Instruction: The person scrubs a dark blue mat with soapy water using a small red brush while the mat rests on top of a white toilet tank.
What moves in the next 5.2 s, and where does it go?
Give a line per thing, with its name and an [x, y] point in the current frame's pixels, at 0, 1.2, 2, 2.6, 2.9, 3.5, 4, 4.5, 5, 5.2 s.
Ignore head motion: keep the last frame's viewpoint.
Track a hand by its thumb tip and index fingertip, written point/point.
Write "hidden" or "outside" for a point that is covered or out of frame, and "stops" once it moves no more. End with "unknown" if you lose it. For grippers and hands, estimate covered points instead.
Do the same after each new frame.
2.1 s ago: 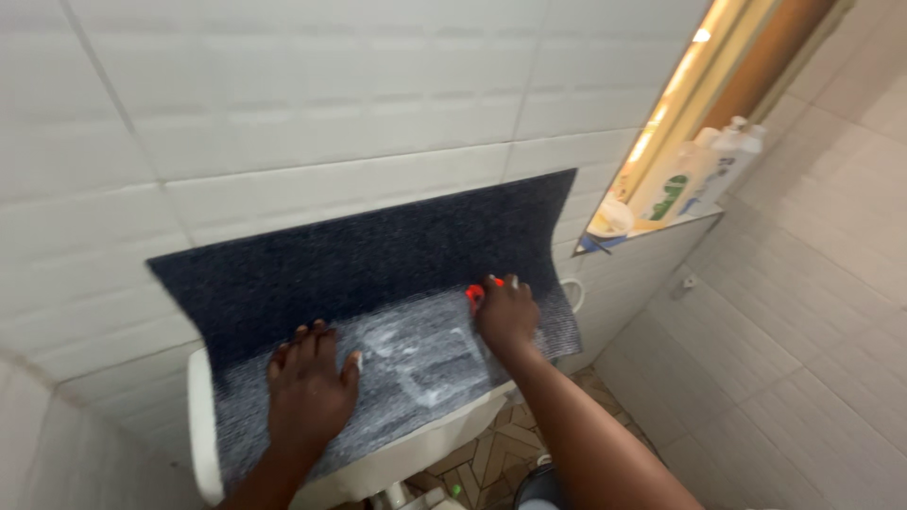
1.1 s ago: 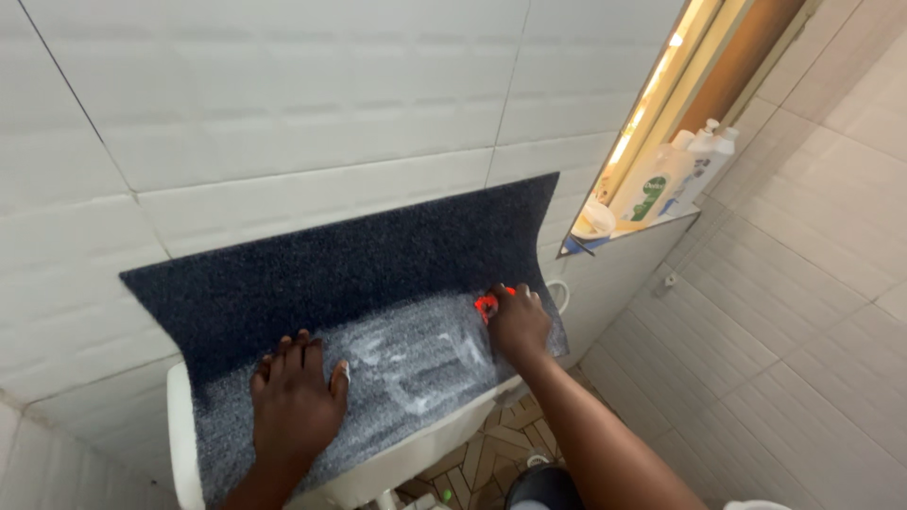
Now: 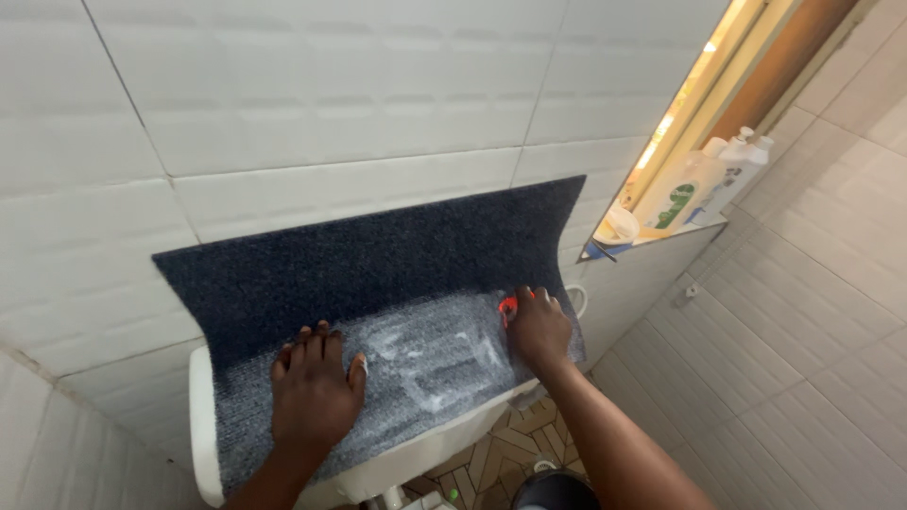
small red scrub brush: [516, 307] [440, 307] [483, 330] [487, 304] [402, 320] [489, 328] [400, 373] [494, 324] [400, 344] [459, 315]
left hand: [357, 358]/[332, 333] [356, 362]/[331, 340] [355, 358]/[331, 337] [351, 356]/[333, 335] [341, 354]/[330, 332] [334, 360]/[327, 332] [333, 365]/[328, 336] [336, 362]/[329, 335] stops
right hand: [509, 309]/[519, 296] [430, 316]/[438, 308] [472, 342]/[481, 327] [483, 305]/[490, 292] [394, 329]/[399, 321] [484, 330]/[491, 315] [388, 392]/[395, 369] [477, 329]/[491, 317] [389, 362]/[395, 334] [452, 312]/[465, 295]

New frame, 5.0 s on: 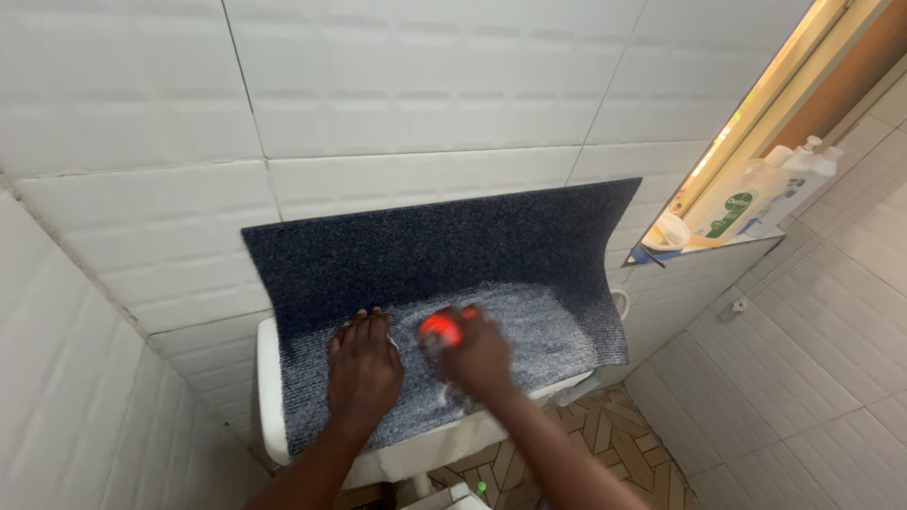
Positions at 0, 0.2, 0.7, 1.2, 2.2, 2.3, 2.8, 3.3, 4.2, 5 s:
small red scrub brush: [445, 327] [502, 304] [400, 324] [494, 314] [472, 341] [424, 352] [331, 350] [326, 389] [309, 342] [315, 320]
left hand: [386, 339]/[382, 313] [386, 335]/[380, 312] [365, 318]/[367, 307] [300, 311]/[318, 310] [315, 320]/[333, 327] [314, 319]/[331, 328] [270, 318]/[324, 317] [272, 311]/[319, 313] [263, 300]/[308, 303] [278, 302]/[285, 311]
right hand: [433, 343]/[440, 317] [496, 300]/[509, 286] [389, 346]/[393, 328] [482, 321]/[489, 304] [458, 346]/[467, 333] [407, 364]/[420, 349] [329, 365]/[329, 346] [317, 414]/[316, 386] [306, 359]/[306, 341] [316, 340]/[317, 321]

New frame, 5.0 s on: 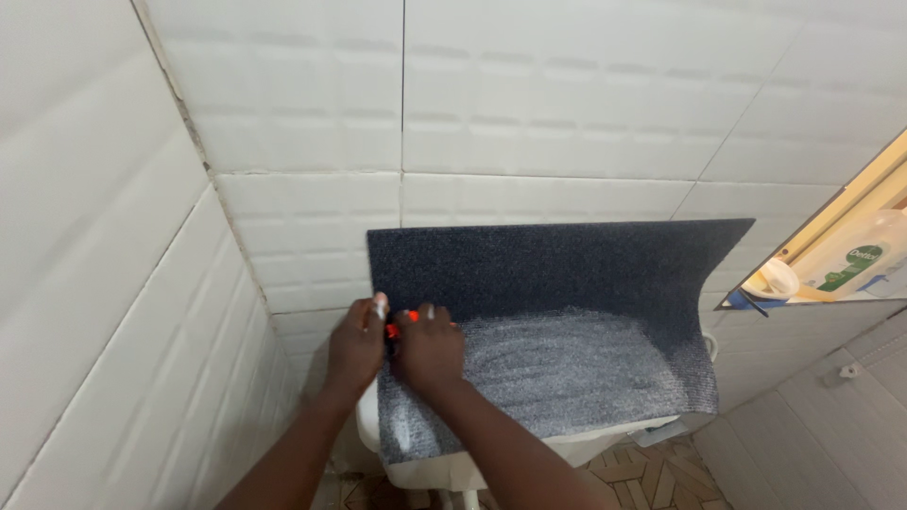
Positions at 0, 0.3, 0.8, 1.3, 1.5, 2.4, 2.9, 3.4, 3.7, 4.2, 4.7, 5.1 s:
small red scrub brush: [405, 323] [504, 307] [458, 323] [560, 309] [533, 342] [586, 322] [561, 356] [622, 356] [569, 381] [655, 380] [611, 356] [607, 310]
left hand: [379, 301]/[380, 310] [407, 323]/[402, 321] [437, 337]/[416, 324] [447, 335]/[419, 320] [448, 336]/[419, 323] [448, 338]/[417, 327] [472, 344]/[470, 325] [517, 369]/[492, 333] [538, 359]/[494, 332] [539, 352]/[497, 327] [539, 352]/[501, 320] [540, 353]/[505, 323]
right hand: [405, 341]/[407, 324] [496, 317]/[503, 303] [456, 334]/[457, 320] [548, 311]/[557, 300] [521, 350]/[527, 334] [573, 324]/[585, 310] [554, 363]/[555, 349] [611, 358]/[615, 348] [557, 397]/[561, 375] [643, 376]/[653, 370] [610, 370]/[605, 350] [599, 313]/[606, 298]

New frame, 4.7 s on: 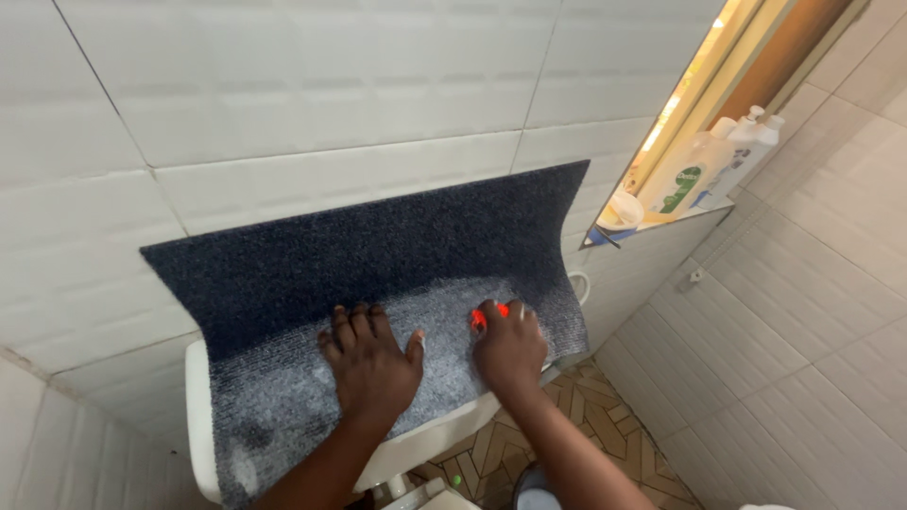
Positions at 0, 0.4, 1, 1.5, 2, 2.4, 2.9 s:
small red scrub brush: [489, 316] [482, 268] [525, 314] [501, 265] [399, 282] [480, 267] [459, 309]
right hand: [490, 330]/[483, 311] [474, 274]/[479, 256] [516, 316]/[528, 305] [491, 273]/[505, 260] [397, 298]/[395, 277] [476, 273]/[479, 251] [446, 327]/[469, 282]

